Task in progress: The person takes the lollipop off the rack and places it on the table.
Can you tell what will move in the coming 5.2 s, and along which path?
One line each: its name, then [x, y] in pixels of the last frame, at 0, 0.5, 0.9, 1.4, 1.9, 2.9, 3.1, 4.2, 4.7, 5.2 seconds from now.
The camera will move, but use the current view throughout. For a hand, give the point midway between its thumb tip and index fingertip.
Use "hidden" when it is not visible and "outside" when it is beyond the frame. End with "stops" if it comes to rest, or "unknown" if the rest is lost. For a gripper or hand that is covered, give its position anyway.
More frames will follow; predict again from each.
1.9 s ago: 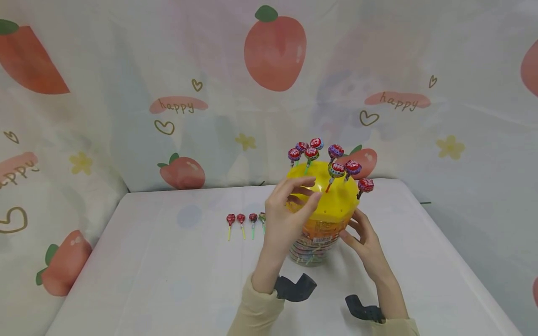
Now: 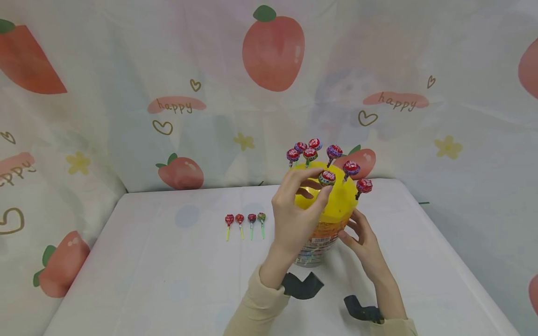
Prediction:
green lollipop with red stick: [327, 178] [304, 197] [285, 199] [268, 196] [245, 199] [220, 215] [219, 216] stops
left hand: [335, 180] [313, 198] [295, 198] [278, 196] [255, 197] [231, 212] [230, 214] [229, 216] [229, 213] [231, 202]

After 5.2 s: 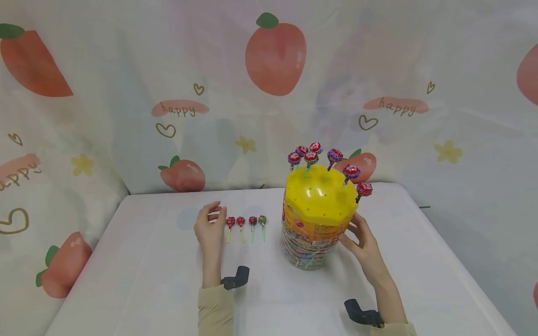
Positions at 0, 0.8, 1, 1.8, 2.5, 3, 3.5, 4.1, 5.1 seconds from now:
purple lollipop with yellow stick: [293, 159] [293, 159] [293, 159] [293, 158] [293, 157] [293, 157] [290, 150] [272, 172] [237, 200]
left hand: [232, 204] [262, 180] [274, 173] [302, 159] [304, 158] [303, 158] [300, 152] [282, 172] [247, 198]

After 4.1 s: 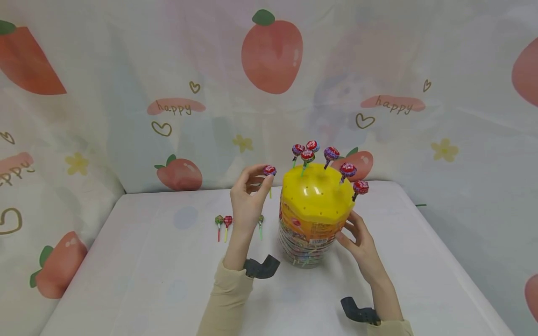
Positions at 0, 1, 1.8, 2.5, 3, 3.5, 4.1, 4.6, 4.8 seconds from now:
purple lollipop with yellow stick: [269, 171] [234, 199] [210, 211] [206, 218] stops
left hand: [279, 171] [244, 197] [220, 210] [218, 216] [219, 218] [217, 218] [234, 208] [258, 200] [269, 196]

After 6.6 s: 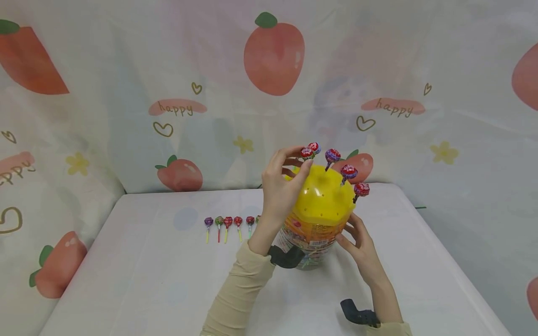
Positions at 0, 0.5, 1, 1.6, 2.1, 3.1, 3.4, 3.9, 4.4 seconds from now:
green lollipop with green stick: [307, 153] [300, 165] [284, 193] [266, 215] [260, 230] [260, 241] stops
left hand: [317, 155] [309, 167] [293, 194] [277, 214] [269, 227] [270, 239] [270, 241] [269, 239] [271, 230]

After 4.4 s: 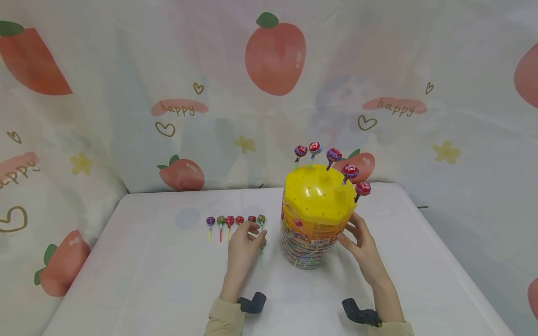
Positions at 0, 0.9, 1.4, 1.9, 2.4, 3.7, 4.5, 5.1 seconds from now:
purple lollipop with yellow stick: [351, 172] [351, 172] [351, 172] [351, 172] [351, 172] [352, 167] [317, 200] [286, 217]
left hand: [272, 229] [288, 217] [315, 209] [340, 193] [353, 174] [360, 169] [326, 202] [296, 216]

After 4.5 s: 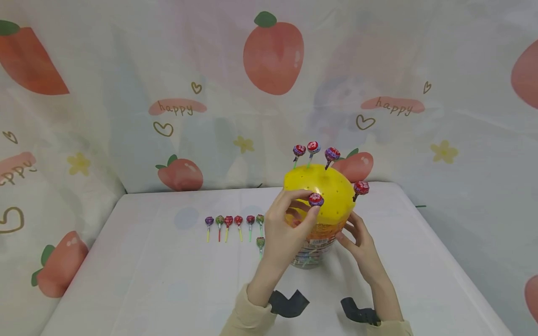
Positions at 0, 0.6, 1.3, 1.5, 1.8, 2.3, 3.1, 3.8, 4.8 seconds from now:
purple lollipop with yellow stick: [316, 200] [285, 217] [263, 224] [259, 229] [254, 233] [250, 239] [251, 243] stops
left hand: [324, 202] [295, 216] [272, 223] [268, 227] [263, 231] [260, 237] [259, 238] [258, 228] [287, 214]

